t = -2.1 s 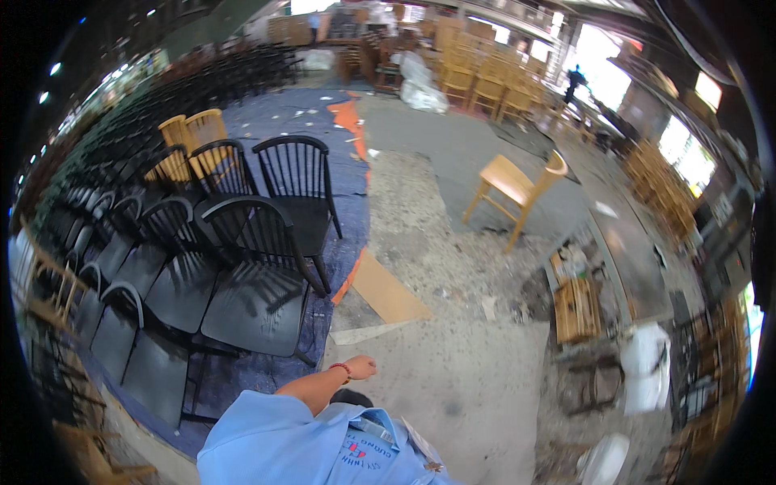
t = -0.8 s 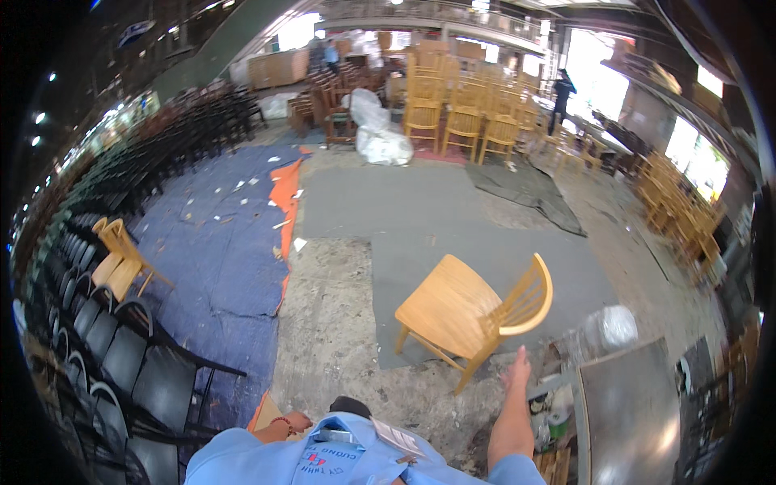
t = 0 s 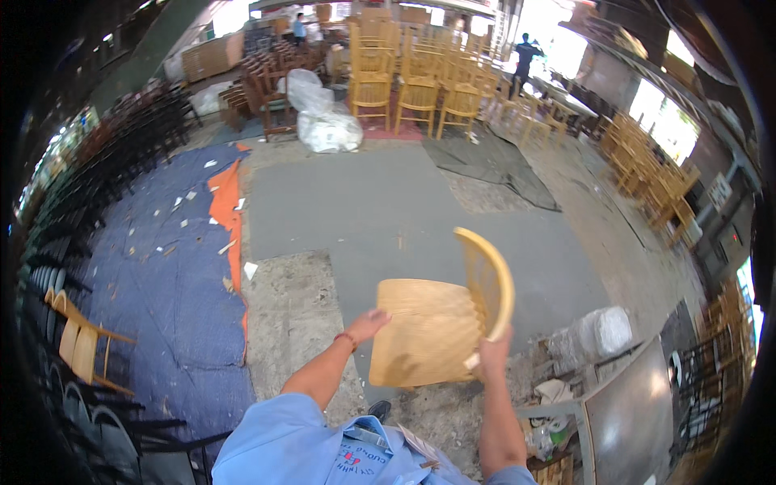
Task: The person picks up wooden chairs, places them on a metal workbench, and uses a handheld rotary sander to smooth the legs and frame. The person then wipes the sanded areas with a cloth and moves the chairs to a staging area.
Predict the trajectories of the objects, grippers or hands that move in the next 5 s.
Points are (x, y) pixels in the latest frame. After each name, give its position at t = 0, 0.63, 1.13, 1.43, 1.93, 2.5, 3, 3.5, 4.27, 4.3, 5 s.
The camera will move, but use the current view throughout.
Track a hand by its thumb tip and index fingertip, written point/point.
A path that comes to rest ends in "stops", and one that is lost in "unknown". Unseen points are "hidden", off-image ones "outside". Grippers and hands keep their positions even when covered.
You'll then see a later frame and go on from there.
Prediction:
light wooden spindle-back chair: (443, 321) (427, 351) (470, 348) (571, 345) (645, 361) hidden hidden (704, 419) stops
left hand: (393, 313)/(386, 310) (371, 300)/(371, 302) (476, 266)/(475, 255) (713, 255)/(714, 234) unknown
right hand: (483, 339)/(498, 324) (464, 367)/(473, 342) (567, 365)/(571, 340) (639, 444)/(638, 428) outside unknown

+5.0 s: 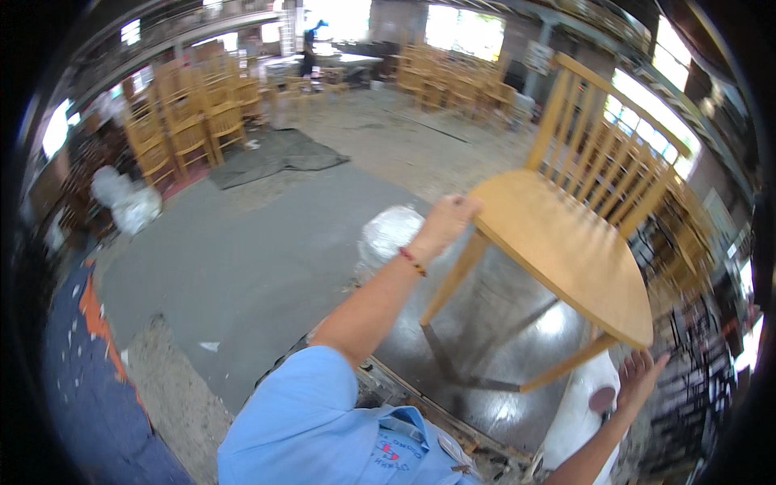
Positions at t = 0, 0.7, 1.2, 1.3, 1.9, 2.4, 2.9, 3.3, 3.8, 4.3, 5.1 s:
light wooden spindle-back chair: (564, 242) (552, 243) (562, 288) (568, 298) outside outside outside outside outside outside outside
handheld rotary disc sander: (604, 406) (604, 406) (604, 406) (604, 406) (604, 406) (604, 406) (604, 406) (604, 406) (604, 406) (604, 406) (629, 421)
left hand: (480, 202)/(477, 208) (470, 195)/(475, 195) (418, 364)/(423, 332) (416, 409)/(422, 373) (506, 300)/(524, 308) unknown
right hand: (667, 355)/(643, 349) (637, 326)/(638, 311) (736, 268)/(729, 234) unknown

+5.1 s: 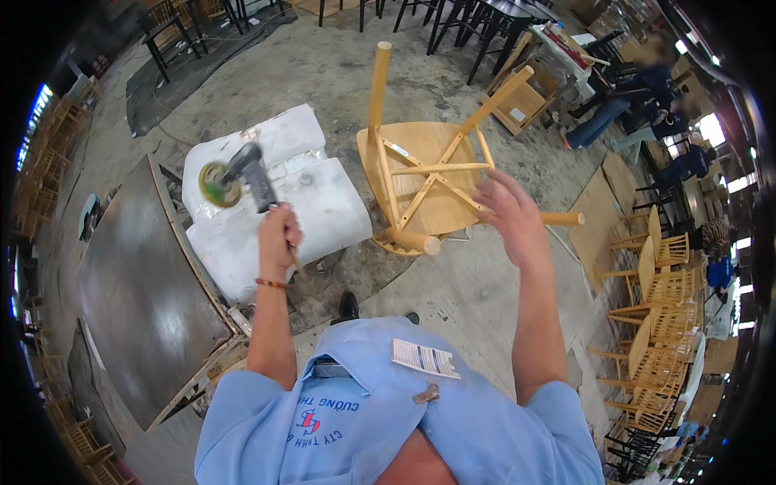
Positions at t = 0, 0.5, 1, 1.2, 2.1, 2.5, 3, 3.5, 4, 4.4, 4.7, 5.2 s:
handheld rotary disc sander: (246, 173) (516, 207) (473, 265) (447, 265) (606, 262) (625, 251) (634, 198) (578, 79) (558, 51) (437, 18) (417, 22) (439, 20)
left hand: (287, 206)/(287, 213) (474, 310)/(474, 280) (447, 257)/(440, 244) (446, 258)/(442, 247) (416, 260)/(410, 250) (545, 240)/(545, 219) (537, 232)/(538, 215) (531, 99)/(523, 89) (498, 101)/(490, 97) (394, 78)/(374, 73) (395, 72)/(385, 69) (395, 71)/(386, 68)
right hand: (497, 185)/(489, 172) (551, 210)/(535, 182) (499, 292)/(510, 253) (467, 295)/(479, 255) (612, 274)/(623, 264) (624, 262)/(635, 250) (633, 200)/(638, 199) (576, 80)/(582, 82) (558, 50)/(565, 49) (439, 20)/(441, 9) (416, 21)/(418, 5) (437, 20)/(439, 5)

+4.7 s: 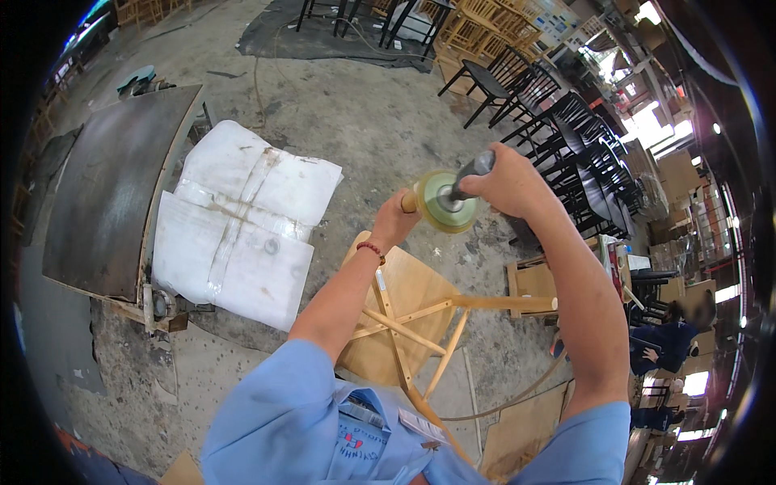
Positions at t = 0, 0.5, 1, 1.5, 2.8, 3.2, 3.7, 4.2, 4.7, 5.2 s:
handheld rotary disc sander: (467, 188) (493, 203) outside outside (213, 219) stops
small bottle-shaped cloth applicator: (148, 304) (148, 304) (148, 304) (148, 304) (172, 317) outside (311, 445) (328, 447) (306, 446) (488, 484)
left hand: (422, 211)/(416, 199) (423, 209)/(418, 198) (322, 258)/(320, 244) (219, 359)/(215, 357) (164, 334)/(169, 330) (265, 412)/(284, 387) (308, 418)/(318, 403) (309, 416)/(319, 402) (305, 418)/(315, 406) (303, 403)/(304, 393)
right hand: (469, 185)/(493, 162) (493, 200)/(515, 178) outside/(602, 484) outside (182, 333)/(168, 299) (314, 472)/(346, 471) (298, 436)/(319, 433) (306, 437)/(327, 434) (297, 437)/(320, 437) (481, 475)/(492, 474)

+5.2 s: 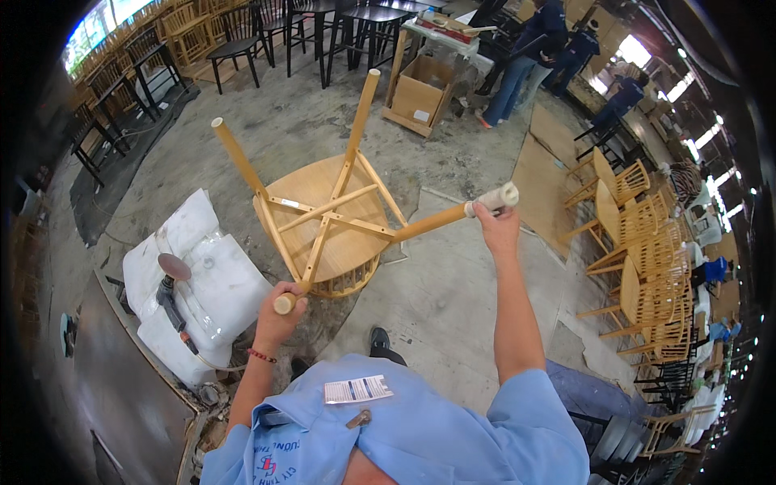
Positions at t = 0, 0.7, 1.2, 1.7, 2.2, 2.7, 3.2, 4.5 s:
small bottle-shaped cloth applicator: (495, 200) (483, 198) (413, 65) (379, 56) (385, 53) (201, 115) (214, 112) (207, 397)
left hand: (305, 301)/(297, 294) (300, 309)/(293, 301) (307, 315)/(299, 303) (310, 321)/(297, 309) (312, 317)/(299, 307) (314, 313)/(300, 304) (314, 307)/(299, 299) (216, 400)/(211, 410)
right hand: (481, 202)/(491, 195) (470, 199)/(482, 189) (402, 75)/(406, 73) (366, 65)/(379, 61) (376, 66)/(386, 55) (202, 131)/(206, 117) (215, 122)/(218, 108) (401, 287)/(398, 281)

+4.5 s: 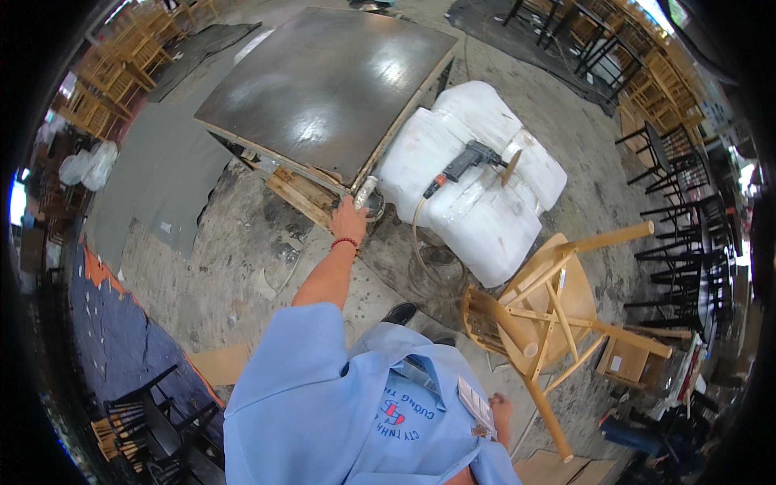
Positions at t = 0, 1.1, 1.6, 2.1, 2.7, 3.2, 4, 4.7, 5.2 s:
light wooden spindle-back chair: (546, 309) (548, 313) (569, 379) (522, 477) outside outside outside outside outside
left hand: (368, 208)/(352, 199) (482, 313)/(494, 320) (591, 448)/(592, 435) outside outside outside outside outside outside
right hand: (490, 400)/(493, 394) (390, 431)/(388, 431) (376, 427)/(373, 420) outside outside outside outside outside outside

